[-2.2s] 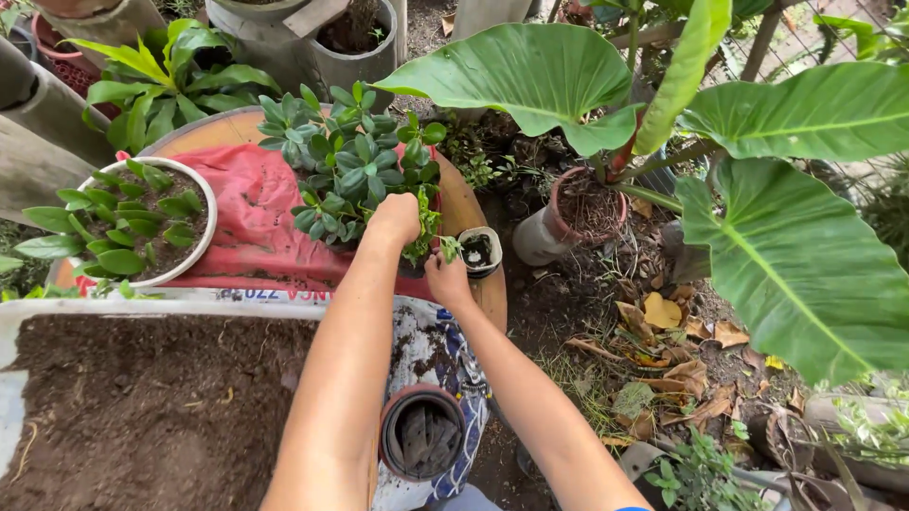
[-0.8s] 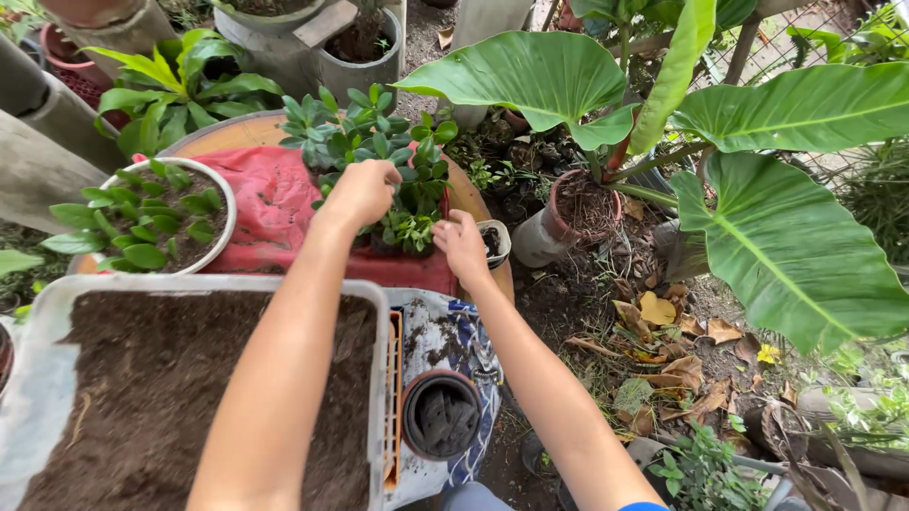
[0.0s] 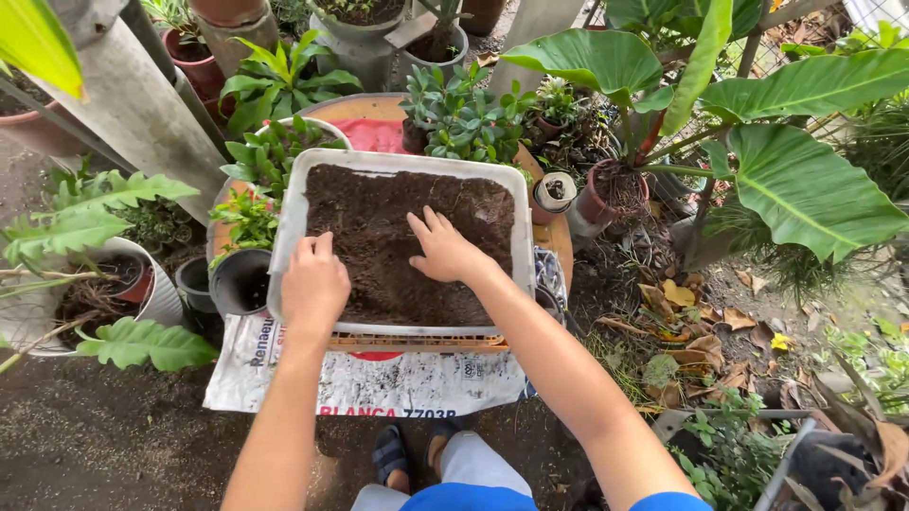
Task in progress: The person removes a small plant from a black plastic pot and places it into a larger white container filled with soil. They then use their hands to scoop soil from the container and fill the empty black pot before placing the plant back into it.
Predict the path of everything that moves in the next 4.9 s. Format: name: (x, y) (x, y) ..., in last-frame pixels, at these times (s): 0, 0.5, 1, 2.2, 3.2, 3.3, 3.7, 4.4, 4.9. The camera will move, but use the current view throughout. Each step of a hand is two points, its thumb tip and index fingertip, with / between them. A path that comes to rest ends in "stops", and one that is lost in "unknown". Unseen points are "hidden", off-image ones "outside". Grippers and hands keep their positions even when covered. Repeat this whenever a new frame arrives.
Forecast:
left hand: (335, 259)/(328, 237) (325, 238)/(328, 224) (314, 232)/(321, 219) (365, 256)/(371, 232) (392, 267)/(391, 259) (393, 252)/(389, 247) (393, 247)/(395, 241) (385, 246)/(389, 240) (383, 250)/(388, 243)
right hand: (413, 262)/(412, 214) (391, 234)/(389, 218) (329, 213)/(328, 171) (403, 294)/(384, 245) (421, 258)/(432, 254) (420, 269)/(429, 260) (409, 251)/(411, 237) (641, 310)/(662, 300) (537, 311)/(545, 318)

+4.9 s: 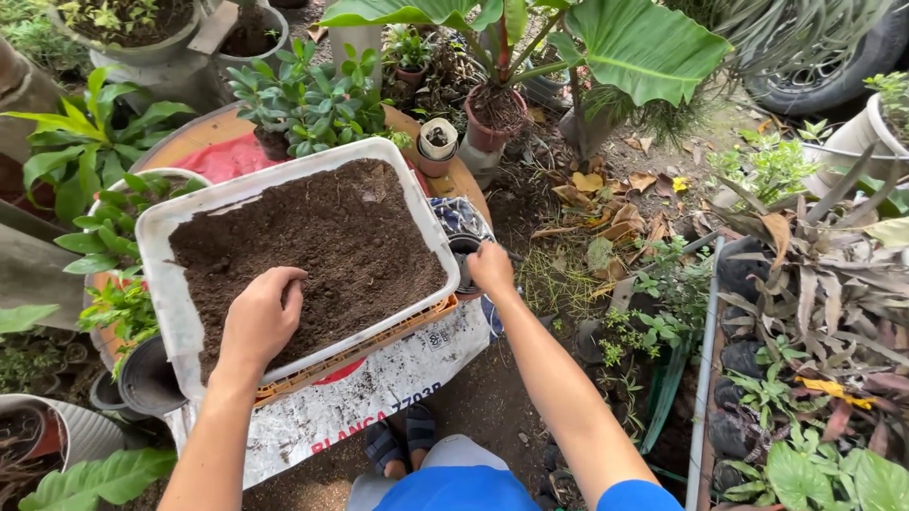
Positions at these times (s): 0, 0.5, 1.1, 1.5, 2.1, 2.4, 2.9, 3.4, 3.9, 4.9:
black plastic nursery bag: (467, 260) (479, 245) (313, 247) (292, 263) (294, 251) (321, 234) (317, 258) (328, 259) (324, 254) (306, 261)
left hand: (299, 284)/(299, 274) (295, 279)/(296, 270) (283, 269)/(278, 265) (288, 276)/(276, 281) (284, 267)/(280, 286) (322, 282)/(305, 295) (286, 252)/(281, 230) (298, 273)/(292, 227) (296, 268)/(295, 232) (275, 251)/(278, 249)
right hand: (470, 256)/(480, 258) (465, 260)/(471, 259) (327, 229)/(320, 196) (295, 280)/(297, 236) (300, 286)/(304, 285) (324, 241)/(334, 247) (323, 257)/(322, 257) (321, 268)/(315, 263) (331, 278)/(317, 258) (301, 296)/(306, 282)

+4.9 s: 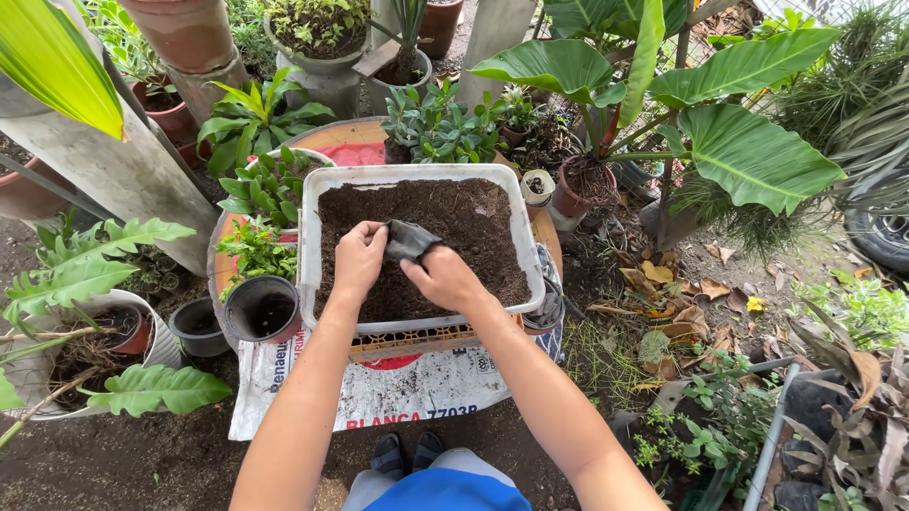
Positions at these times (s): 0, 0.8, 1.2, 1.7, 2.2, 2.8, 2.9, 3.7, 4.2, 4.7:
black plastic nursery bag: (409, 241) (420, 246) (394, 265) (398, 259) (406, 251) (403, 252) (403, 253) (404, 259) (410, 253) (411, 254)
left hand: (385, 228)/(385, 228) (397, 247)/(403, 227) (373, 239)/(380, 221) (404, 284)/(365, 222) (402, 279)/(373, 221) (395, 286)/(377, 223) (397, 287)/(377, 223) (396, 284)/(376, 225) (402, 244)/(376, 242) (399, 249)/(387, 247)
right hand: (403, 265)/(406, 257) (423, 246)/(414, 243) (399, 255)/(407, 261) (379, 206)/(387, 231) (432, 286)/(413, 252) (456, 281)/(442, 265) (451, 255)/(441, 245) (406, 240)/(403, 234) (416, 236)/(441, 240) (429, 241)/(441, 239)

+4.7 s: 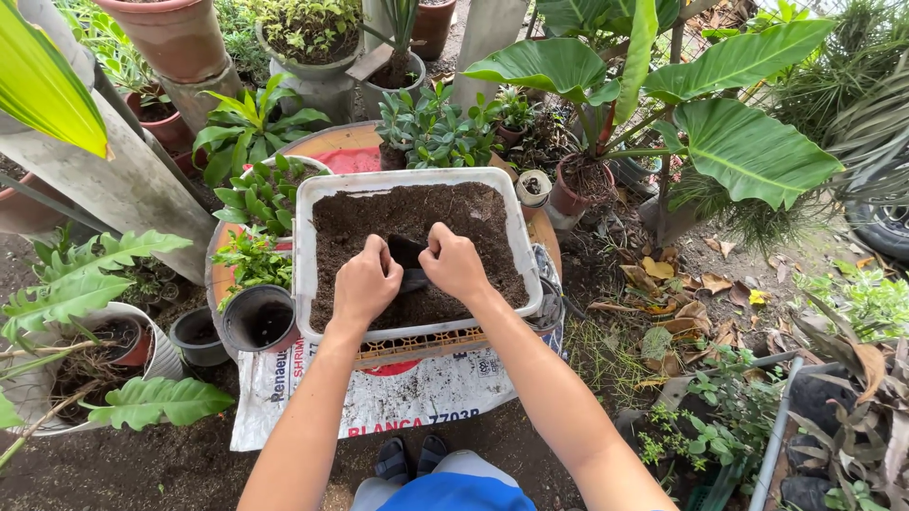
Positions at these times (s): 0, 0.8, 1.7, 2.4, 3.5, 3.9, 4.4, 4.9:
black plastic nursery bag: (408, 264) (413, 266) (407, 268) (401, 268) (375, 253) (331, 253) (403, 254) (411, 270)
left hand: (395, 260)/(383, 258) (392, 260)/(394, 261) (388, 259)/(388, 243) (381, 259)/(370, 240) (347, 235)/(345, 247) (290, 235)/(293, 245) (369, 239)/(376, 257) (394, 265)/(389, 275)
right hand: (425, 251)/(437, 248) (423, 317)/(435, 297) (423, 257)/(417, 249) (402, 251)/(406, 244) (401, 245)/(399, 255) (360, 299)/(351, 274) (438, 286)/(430, 263) (428, 253)/(432, 232)

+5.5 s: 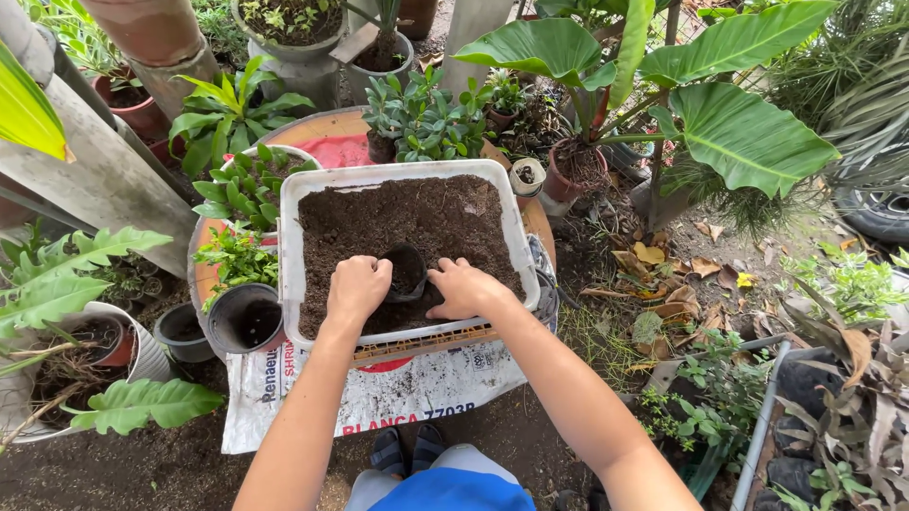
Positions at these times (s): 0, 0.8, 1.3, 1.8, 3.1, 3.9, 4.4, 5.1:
right hand: (433, 317)/(434, 276) (398, 276)/(387, 260) (412, 259)/(434, 264) (418, 250)/(439, 262) (435, 319)/(425, 295) (411, 282)/(396, 260) (435, 279)/(424, 272) (424, 286)/(425, 284)

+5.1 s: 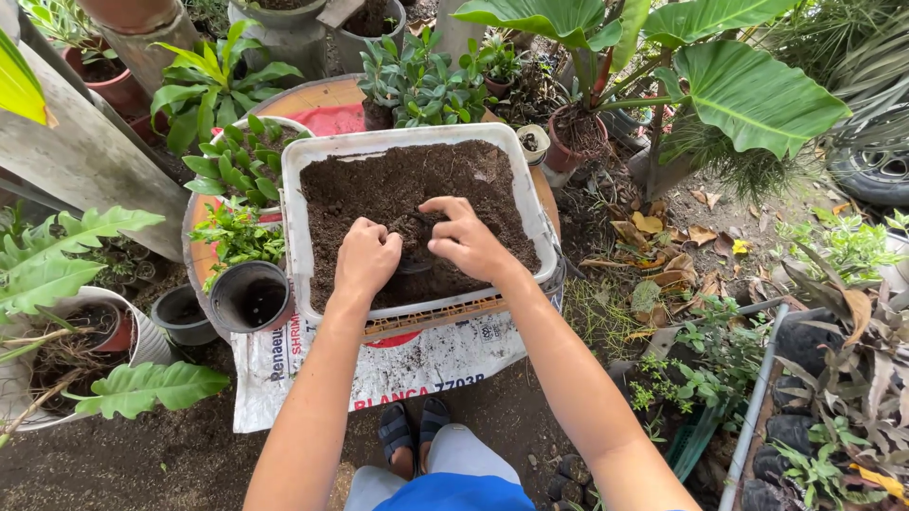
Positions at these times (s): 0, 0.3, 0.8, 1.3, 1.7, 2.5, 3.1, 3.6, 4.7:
right hand: (434, 256)/(434, 254) (426, 243)/(442, 243) (442, 228)/(454, 234) (448, 223)/(454, 233) (452, 262)/(450, 262) (433, 298)/(442, 273) (438, 292)/(433, 280) (441, 226)/(440, 223) (442, 229)/(455, 229)

